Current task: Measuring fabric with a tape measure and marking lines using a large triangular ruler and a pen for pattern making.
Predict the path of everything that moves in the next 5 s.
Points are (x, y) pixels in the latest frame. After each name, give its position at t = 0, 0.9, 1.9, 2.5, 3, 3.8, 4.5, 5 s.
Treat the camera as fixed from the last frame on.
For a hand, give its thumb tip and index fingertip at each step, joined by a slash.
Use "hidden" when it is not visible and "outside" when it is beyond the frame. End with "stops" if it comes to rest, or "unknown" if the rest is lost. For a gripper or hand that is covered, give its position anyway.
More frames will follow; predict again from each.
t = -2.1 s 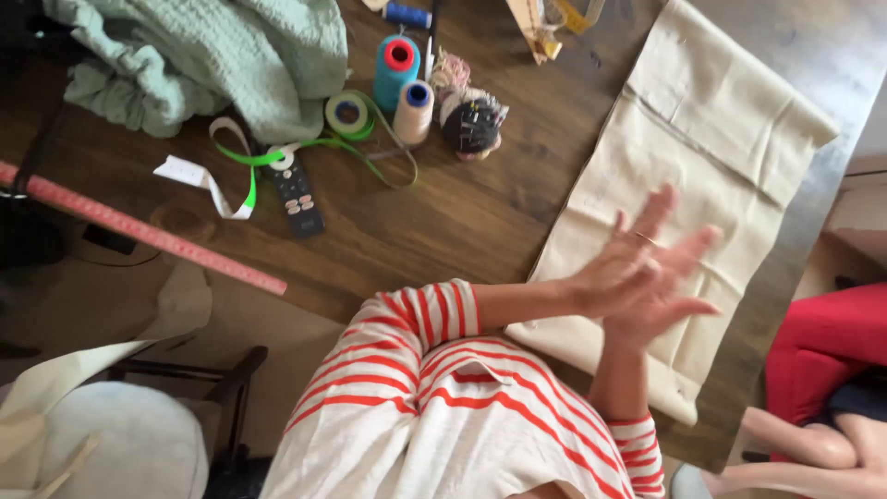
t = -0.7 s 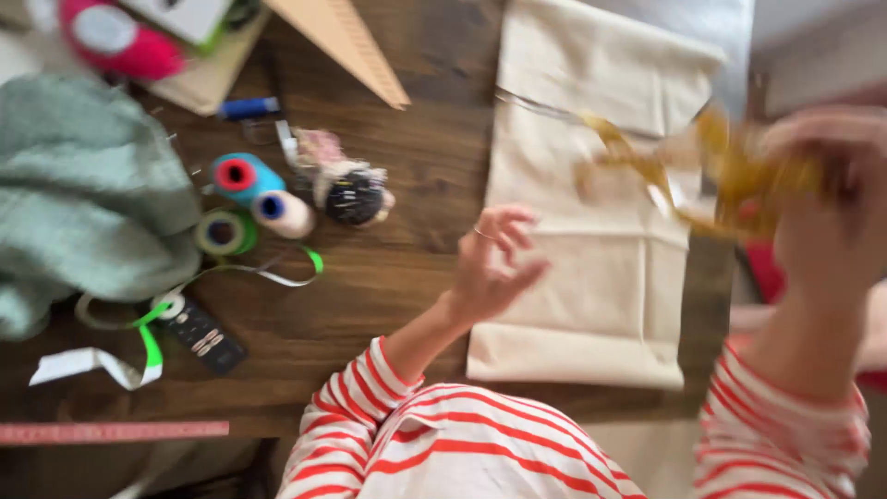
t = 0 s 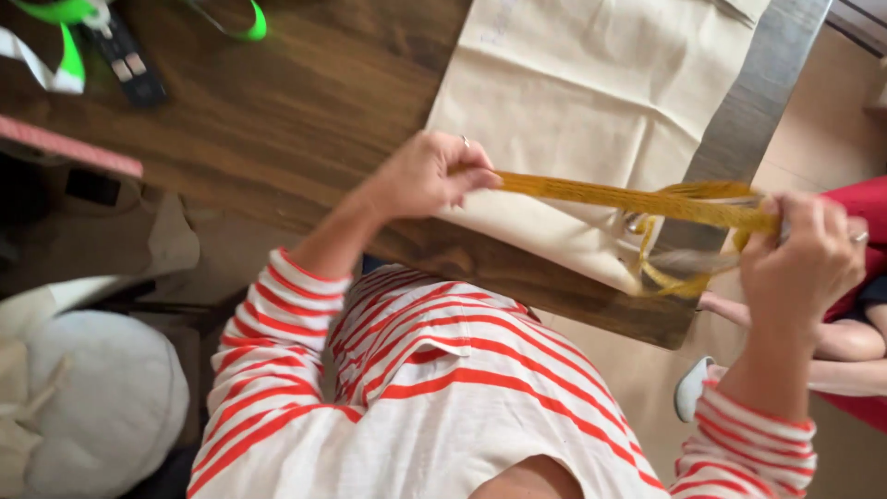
yellow and white tape measure: (665, 208) (655, 211) (548, 165) (649, 199) (586, 221) (581, 203) (556, 209) (558, 211)
black pen with white cap: hidden hidden hidden (551, 188) (633, 235) (688, 231) (677, 239) (669, 245)
left hand: (492, 181)/(495, 188) (496, 222)/(487, 166) (497, 211)/(507, 164) (492, 209)/(478, 173) (439, 149)/(440, 139) (443, 151)/(453, 142) (429, 162)/(420, 141) (514, 262)/(501, 187)
right hand: (772, 210)/(777, 206) (518, 152)/(514, 143) unknown

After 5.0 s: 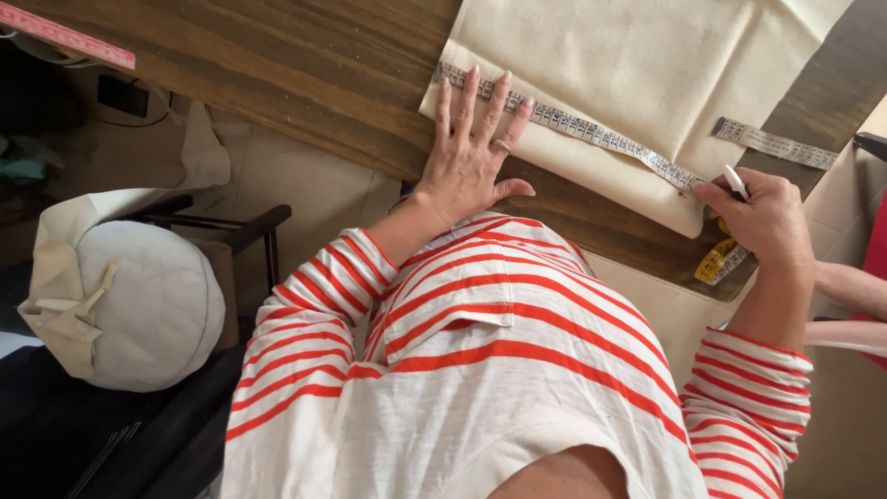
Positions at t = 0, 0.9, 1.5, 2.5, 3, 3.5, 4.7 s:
yellow and white tape measure: (603, 137) (633, 159) (644, 169) (581, 136) (622, 156) (627, 160) (618, 161)
black pen with white cap: (736, 184) (748, 195) (806, 203) (653, 108) (537, 27) (522, 40) (677, 241)
left hand: (542, 195)/(535, 103) (525, 198)/(529, 110) (525, 207)/(527, 117) (523, 209)/(543, 117) (520, 210)/(530, 133) (520, 210)/(523, 141) (500, 217)/(527, 124)
right hand: (700, 188)/(707, 203) (705, 202)/(719, 212) (760, 191)/(773, 204) (610, 81)/(609, 75) (468, 31)/(489, 54) (461, 37)/(480, 62) (682, 202)/(697, 203)

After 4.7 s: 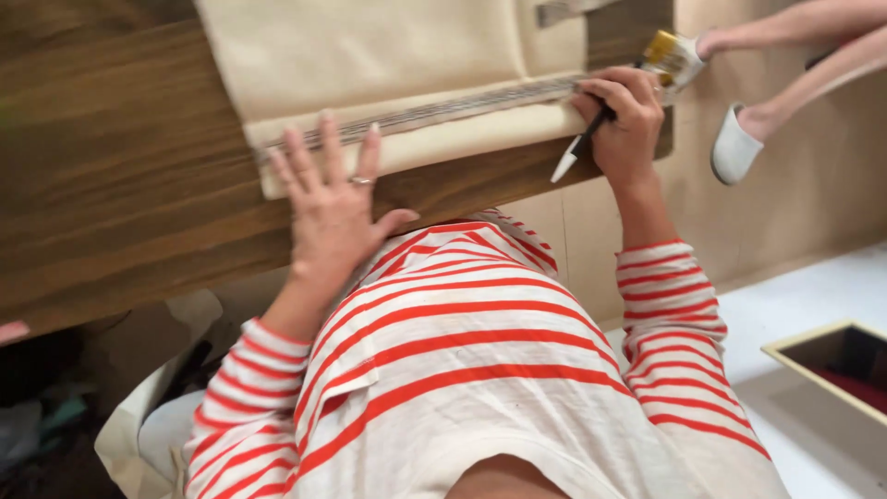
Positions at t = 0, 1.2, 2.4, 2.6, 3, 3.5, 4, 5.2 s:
yellow and white tape measure: (485, 100) (456, 103) (452, 98) (424, 101) (475, 95) outside outside outside
black pen with white cap: (589, 130) (658, 12) (660, 6) (588, 108) (587, 100) outside outside outside
left hand: (420, 220)/(378, 129) (583, 169)/(561, 91) (580, 170)/(559, 98) (529, 109)/(520, 68) (456, 113)/(421, 106) outside outside outside
right hand: (571, 92)/(583, 85) (566, 22)/(600, 40) (578, 20)/(597, 41) (561, 73)/(573, 52) (567, 74)/(580, 65) outside outside outside

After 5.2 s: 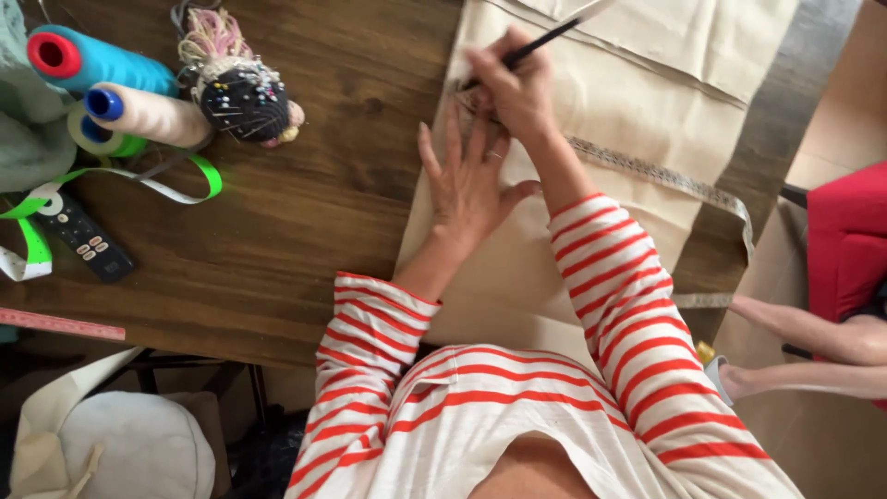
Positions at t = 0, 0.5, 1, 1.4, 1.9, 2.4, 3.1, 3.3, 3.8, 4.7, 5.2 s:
yellow and white tape measure: (631, 165) (627, 163) (630, 164) (656, 171) (633, 165) (606, 157) (574, 154) (579, 152) (578, 151) (681, 167) (653, 153)
black pen with white cap: (538, 43) (538, 55) (538, 49) (569, 202) (720, 227) (712, 225) (795, 180) (792, 176) (782, 172) (683, 209) (704, 204)
left hand: (541, 188)/(507, 119) (545, 187)/(512, 115) (549, 193)/(514, 114) (549, 190)/(509, 119) (550, 192)/(507, 120) (664, 259)/(683, 194) (658, 243)/(683, 189) (662, 241)/(684, 187) (662, 241)/(681, 186) (665, 213)/(675, 167) (629, 158)/(620, 119)
right hand: (467, 54)/(492, 68) (468, 52)/(493, 78) (469, 53)/(494, 77) (567, 186)/(547, 143) (718, 193)/(720, 190) (715, 192)/(711, 193) (731, 137)/(738, 175) (725, 138)/(735, 178) (719, 136)/(727, 174) (686, 179)/(710, 177) (696, 175)/(708, 179)

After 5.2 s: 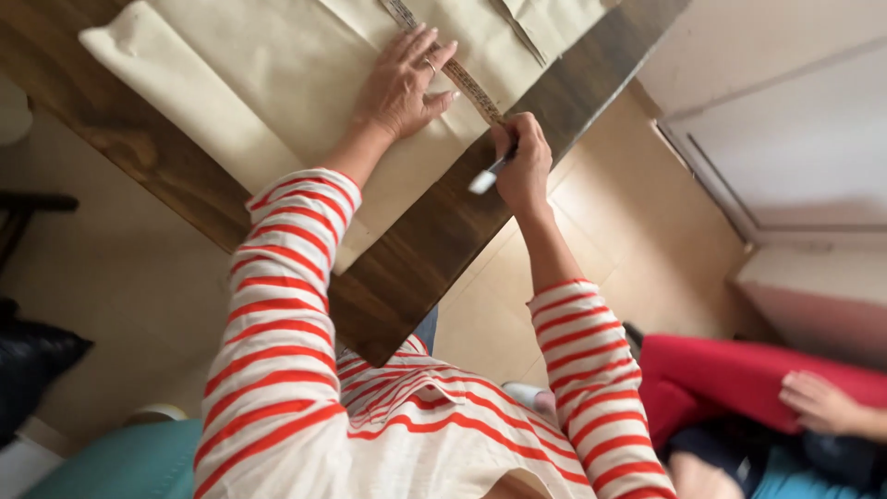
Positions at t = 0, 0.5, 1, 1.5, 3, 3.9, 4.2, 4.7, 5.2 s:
yellow and white tape measure: (471, 90) (603, 73) outside outside outside outside outside outside outside
black pen with white cap: (499, 164) (722, 97) outside hidden outside outside outside outside outside
left hand: (454, 93)/(455, 45) (499, 78)/(495, 79) (636, 4)/(626, 1) outside outside outside outside outside outside
right hand: (499, 128)/(507, 136) (682, 68)/(688, 67) outside unknown

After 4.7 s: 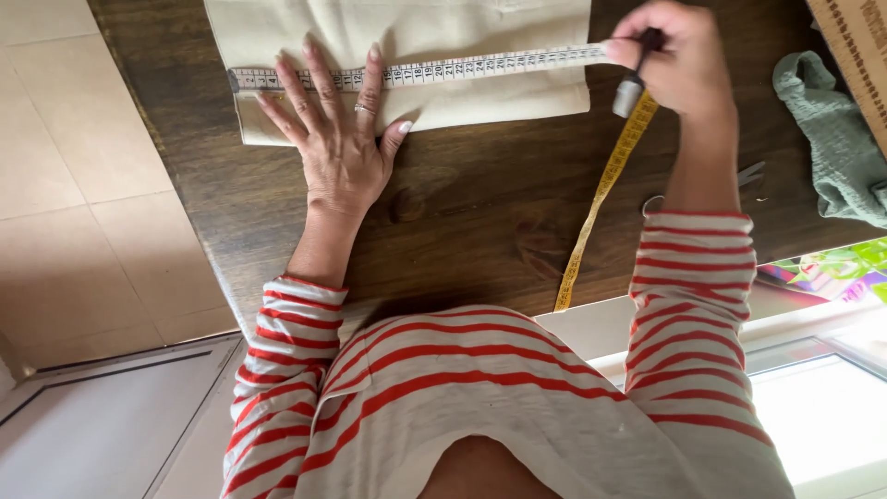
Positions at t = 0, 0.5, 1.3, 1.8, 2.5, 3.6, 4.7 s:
yellow and white tape measure: (520, 60) (501, 67) (466, 74) (458, 76) (450, 76) (438, 68) (451, 75)
black pen with white cap: (640, 67) (591, 77) outside (653, 12) (644, 2) outside outside
left hand: (411, 125)/(376, 53) (413, 120)/(390, 48) (559, 148)/(559, 73) (559, 149)/(562, 73) (558, 149)/(561, 72) (569, 155)/(563, 75) (400, 136)/(331, 57)
right hand: (607, 49)/(612, 41) (573, 63)/(590, 56) outside/(614, 2) (561, 11)/(594, 44) (559, 7)/(586, 38) outside/(572, 25) (222, 29)/(261, 26)

